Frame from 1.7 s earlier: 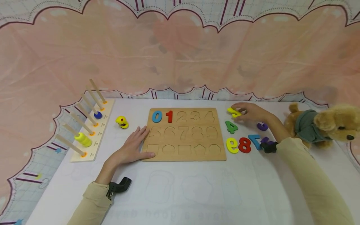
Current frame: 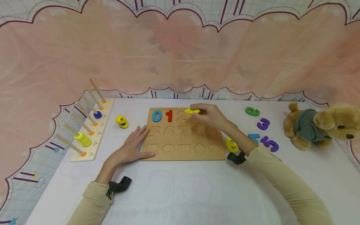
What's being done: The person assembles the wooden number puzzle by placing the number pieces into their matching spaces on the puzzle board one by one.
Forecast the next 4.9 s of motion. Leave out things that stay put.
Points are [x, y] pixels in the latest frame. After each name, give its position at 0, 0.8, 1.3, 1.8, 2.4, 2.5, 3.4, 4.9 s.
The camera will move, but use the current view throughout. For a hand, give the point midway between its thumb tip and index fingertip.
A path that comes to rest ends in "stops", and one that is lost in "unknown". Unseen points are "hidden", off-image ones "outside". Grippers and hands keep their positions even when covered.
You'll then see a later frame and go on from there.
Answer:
yellow number 2 piece: [192, 111] [193, 111] [192, 111] [190, 112] [184, 112] [184, 112] [181, 115] [181, 116]
right hand: [187, 112] [189, 107] [184, 107] [182, 112] [178, 112] [178, 112] [175, 116] [181, 118]

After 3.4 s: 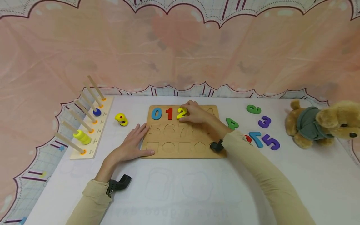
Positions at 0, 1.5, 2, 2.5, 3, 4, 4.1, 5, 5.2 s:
right hand: [175, 114] [181, 116] [221, 127] [247, 121] [257, 116] [260, 120] stops

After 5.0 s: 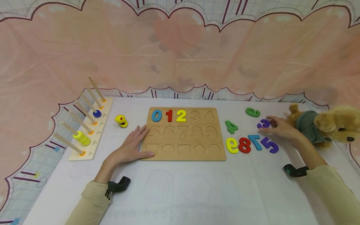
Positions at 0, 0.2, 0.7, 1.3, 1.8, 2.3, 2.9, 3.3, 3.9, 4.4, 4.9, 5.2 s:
purple number 3 piece: [264, 124] [264, 124] [264, 124] [263, 124] [264, 124] [269, 119] [255, 117] [248, 119] [238, 120] [228, 120] [219, 119] [215, 119]
right hand: [259, 123] [259, 123] [258, 123] [257, 124] [258, 124] [262, 118] [248, 115] [242, 118] [232, 121] [222, 121] [214, 120] [210, 119]

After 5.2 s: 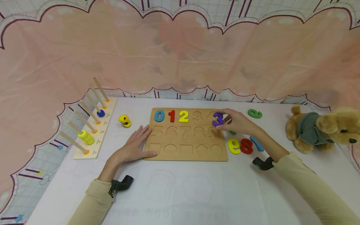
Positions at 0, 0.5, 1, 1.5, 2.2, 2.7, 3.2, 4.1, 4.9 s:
purple number 3 piece: [218, 119] [210, 117] [204, 116] [199, 116] stops
right hand: [212, 120] [204, 118] [197, 117] [193, 117] [191, 117] [190, 117] [191, 116] [207, 98] [234, 113]

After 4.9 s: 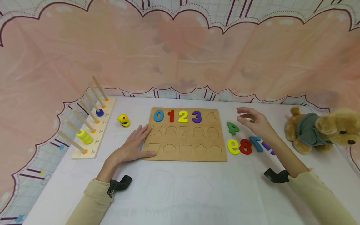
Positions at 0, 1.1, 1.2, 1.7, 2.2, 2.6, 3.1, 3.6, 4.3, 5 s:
green number 4 piece: [233, 128] [233, 128] [233, 128] [233, 128] [232, 128] [232, 127] [232, 126] [228, 113] [222, 112] [225, 110]
right hand: [233, 113] [223, 127] [223, 127] unknown

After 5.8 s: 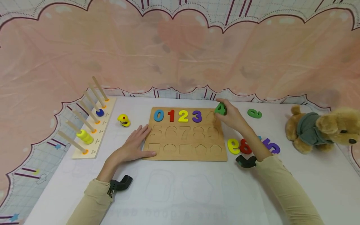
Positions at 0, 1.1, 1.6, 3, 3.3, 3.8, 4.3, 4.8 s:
green number 4 piece: [221, 109] [214, 114] [212, 116] stops
right hand: [212, 107] [207, 114] [206, 116] [209, 114] [220, 112] [239, 119] [253, 124] [261, 140]

